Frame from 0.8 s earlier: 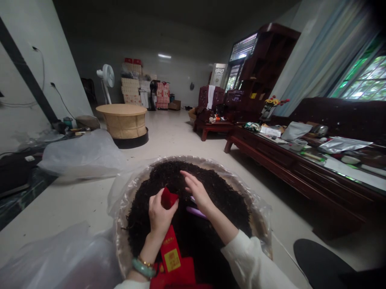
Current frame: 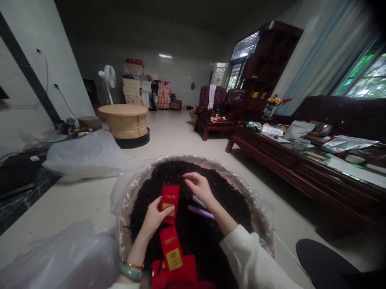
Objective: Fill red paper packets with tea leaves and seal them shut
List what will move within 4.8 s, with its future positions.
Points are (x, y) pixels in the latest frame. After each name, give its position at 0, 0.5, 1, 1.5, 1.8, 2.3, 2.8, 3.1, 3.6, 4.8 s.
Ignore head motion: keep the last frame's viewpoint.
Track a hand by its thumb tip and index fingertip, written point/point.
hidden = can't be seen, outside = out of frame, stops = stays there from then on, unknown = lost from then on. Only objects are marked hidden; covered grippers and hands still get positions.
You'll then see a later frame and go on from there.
red paper tea packet with gold label: (169, 204) (173, 203) (175, 202) (175, 204) (175, 218) (173, 215) (174, 224) (175, 218) (178, 221) (181, 228)
left hand: (174, 206)/(172, 198) (176, 213)/(174, 206) (174, 213)/(171, 203) (177, 215)/(175, 204) (179, 209)/(180, 204) (172, 202)/(177, 201) (173, 204)/(174, 205) (173, 206)/(173, 202) (186, 222)/(180, 216) (193, 225)/(189, 220)
right hand: (184, 181)/(180, 179) (178, 185)/(179, 190) (175, 193)/(178, 195) (177, 197)/(178, 199) (176, 203)/(180, 209) (176, 197)/(172, 191) (177, 204)/(177, 202) (182, 209)/(177, 203) (180, 221)/(185, 220) (167, 199)/(178, 205)

